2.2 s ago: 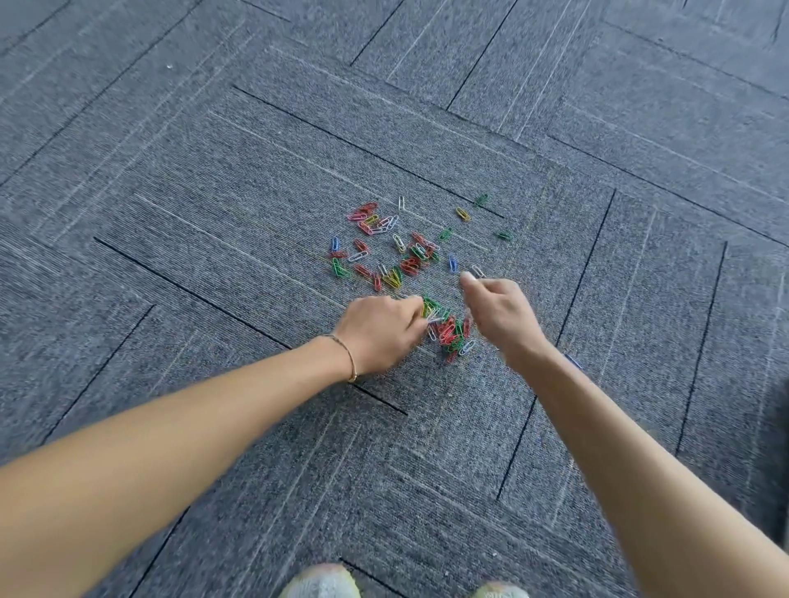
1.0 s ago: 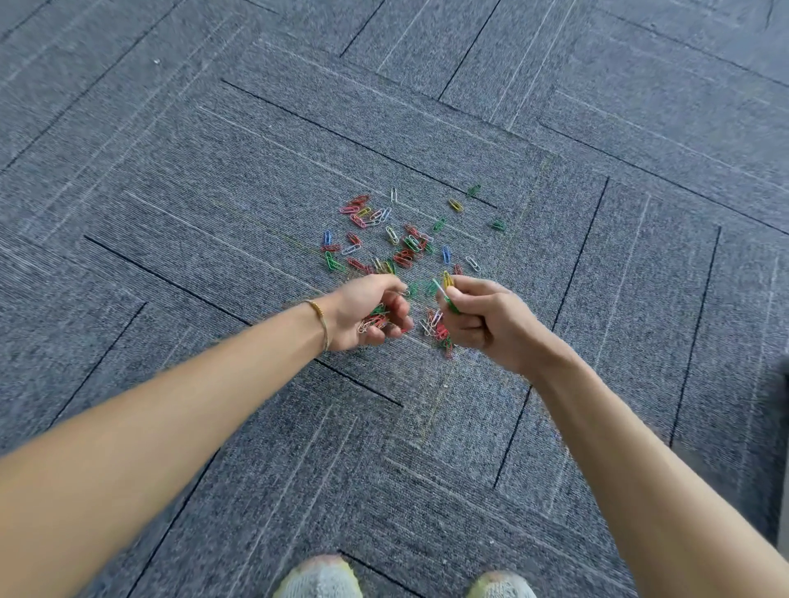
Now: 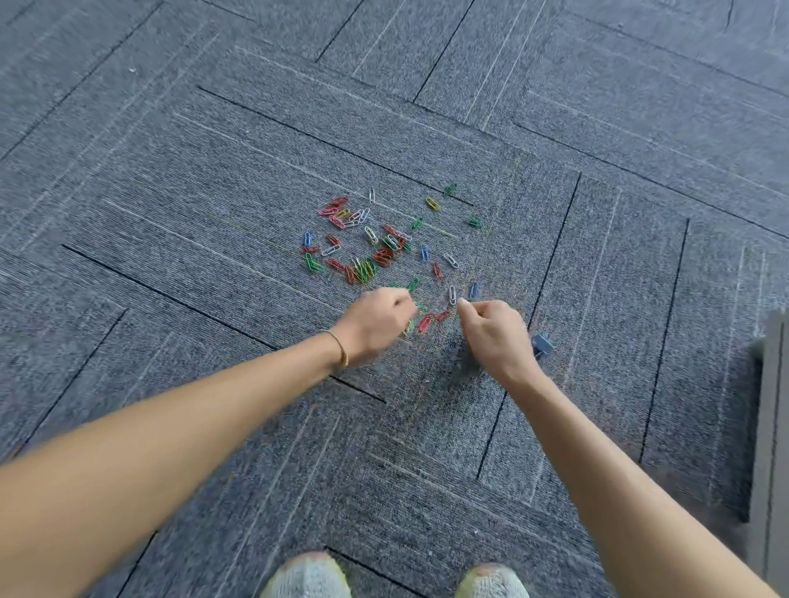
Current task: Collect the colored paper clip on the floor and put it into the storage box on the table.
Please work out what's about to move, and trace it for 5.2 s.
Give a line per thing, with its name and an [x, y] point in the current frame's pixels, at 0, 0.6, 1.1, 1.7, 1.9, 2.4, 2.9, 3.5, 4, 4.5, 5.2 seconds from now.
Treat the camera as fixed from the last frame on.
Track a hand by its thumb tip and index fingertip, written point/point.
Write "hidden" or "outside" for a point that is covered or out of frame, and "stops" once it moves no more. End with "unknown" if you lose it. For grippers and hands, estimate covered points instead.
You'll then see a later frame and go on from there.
bunch of colored paper clips: [396, 311] [349, 296] [341, 294] hidden hidden hidden [310, 262] [306, 278] hidden hidden [336, 231]
bunch of colored paper clips: hidden hidden hidden [453, 296] [459, 282] hidden hidden hidden [403, 260] [415, 241] hidden
left hand: [410, 299]/[404, 321] [370, 279]/[357, 290] [357, 282]/[357, 293] [363, 232]/[349, 270] [399, 258]/[352, 269] [379, 261]/[370, 273] [320, 244]/[318, 250] [323, 242]/[319, 261] [296, 250]/[313, 246] [341, 200]/[316, 196] [338, 218]/[333, 232]
right hand: [460, 298]/[474, 336] [382, 316]/[416, 322] [416, 300]/[433, 315] [434, 279]/[443, 278] [440, 269]/[457, 264] [412, 222]/[407, 231] [380, 252]/[393, 241] [377, 264]/[393, 268] [379, 246]/[393, 254] [390, 234]/[385, 229] [377, 200]/[391, 229]

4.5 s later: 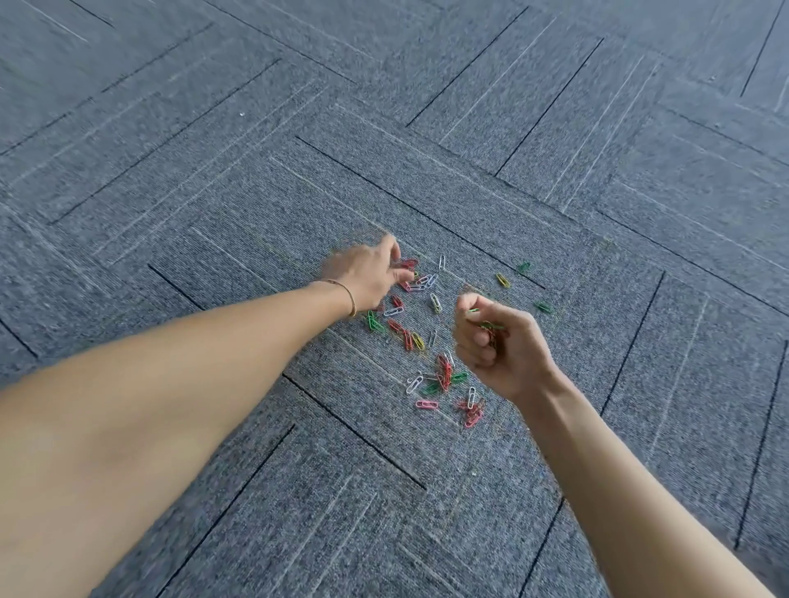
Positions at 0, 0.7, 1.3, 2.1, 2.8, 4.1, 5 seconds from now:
bunch of colored paper clips: hidden [405, 298] [348, 315] hidden hidden hidden [389, 351]
bunch of colored paper clips: [492, 330] hidden hidden [435, 316] hidden hidden hidden
left hand: [414, 265]/[389, 256] [409, 284]/[403, 299] [382, 285]/[357, 291] [379, 287]/[351, 300] [400, 313]/[387, 321] [412, 322]/[366, 344] [412, 338]/[392, 359]
right hand: [465, 317]/[461, 311] [451, 271]/[461, 304] [406, 276]/[428, 287] [418, 305]/[425, 317] [434, 285]/[449, 319] [472, 348]/[484, 380] [441, 347]/[458, 382]

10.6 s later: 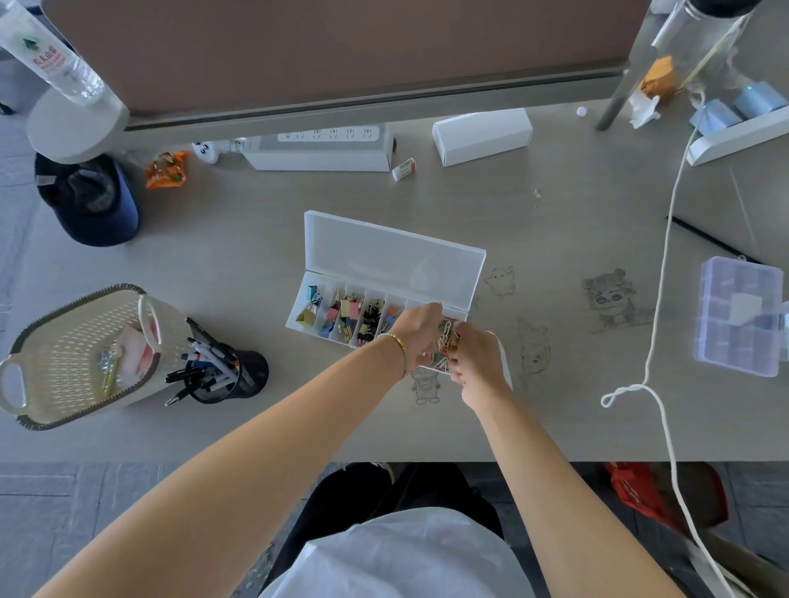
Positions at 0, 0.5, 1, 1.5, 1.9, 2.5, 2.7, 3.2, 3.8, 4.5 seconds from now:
left hand: [434, 314]/[444, 323] [429, 321]/[442, 327] [423, 322]/[443, 333] [434, 324]/[440, 329] [429, 322]/[438, 328] [431, 308]/[444, 323] [432, 305]/[444, 321] [441, 322]/[444, 334] [454, 317]/[460, 314] [461, 296]/[471, 302]
right hand: [459, 337]/[456, 344] [438, 338]/[441, 330] [443, 346]/[431, 330] [458, 351]/[445, 337] [474, 329]/[442, 322] [468, 314]/[438, 305] [457, 317]/[437, 313] [475, 327]/[461, 326] [496, 314]/[493, 315] [504, 312]/[505, 319]

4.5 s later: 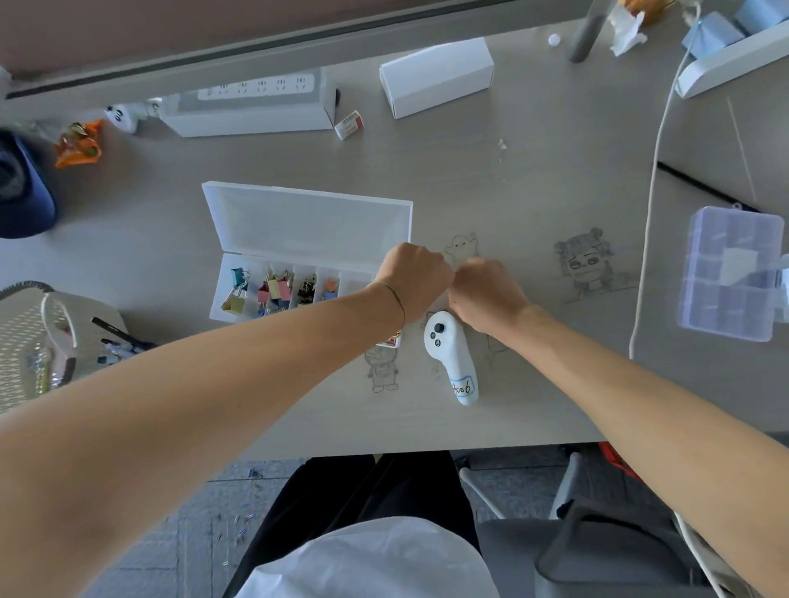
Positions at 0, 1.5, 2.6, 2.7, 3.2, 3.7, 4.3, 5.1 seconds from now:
bunch of colored paper clips: hidden hidden [245, 539] [245, 539] [245, 539] [245, 539] [245, 539] [265, 534]
left hand: [410, 272]/[425, 278] [369, 299]/[375, 309] [139, 470]/[136, 447] [92, 532]/[87, 513] outside outside [258, 563]/[249, 570] [246, 559]/[235, 576]
right hand: [465, 286]/[466, 294] [417, 296]/[429, 307] [188, 452]/[166, 434] [133, 507]/[112, 493] outside outside [230, 535]/[225, 544] [257, 537]/[246, 547]

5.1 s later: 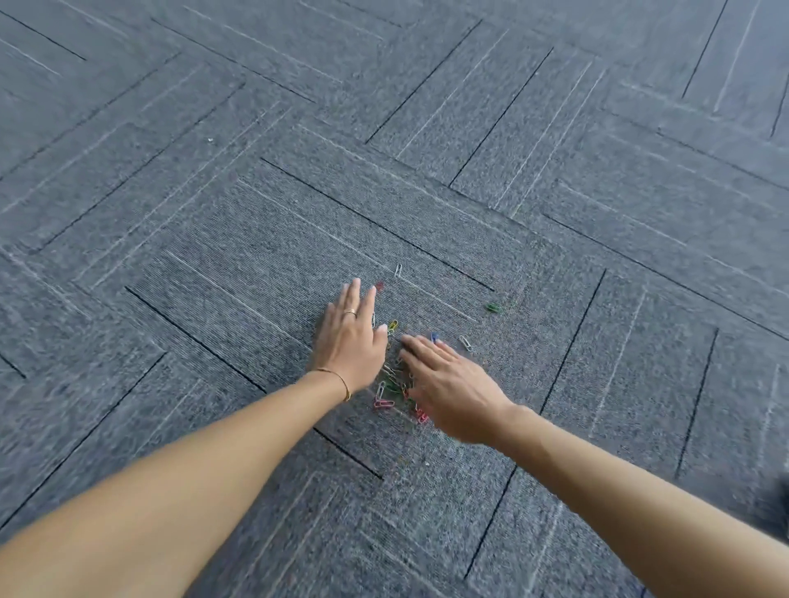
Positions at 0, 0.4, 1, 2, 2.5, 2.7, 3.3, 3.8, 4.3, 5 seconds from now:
bunch of colored paper clips: [397, 382] [422, 386] [413, 383] [393, 392] [429, 396] [390, 396] [391, 381] [463, 440] [512, 436] hidden
left hand: [381, 321]/[367, 282] [423, 338]/[423, 323] [397, 364]/[377, 322] [375, 405]/[352, 359] [417, 425]/[412, 376] [370, 416]/[362, 372] [362, 412]/[355, 368] [405, 402]/[378, 358] [467, 474]/[459, 425] [451, 375]/[435, 402]
right hand: [409, 382]/[404, 340] [433, 313]/[430, 275] [468, 343]/[475, 303] [412, 415]/[410, 366] [452, 413]/[480, 373] [388, 428]/[411, 376] [397, 388]/[408, 384] [466, 389]/[474, 413] [500, 408]/[503, 425] [509, 396]/[521, 445]

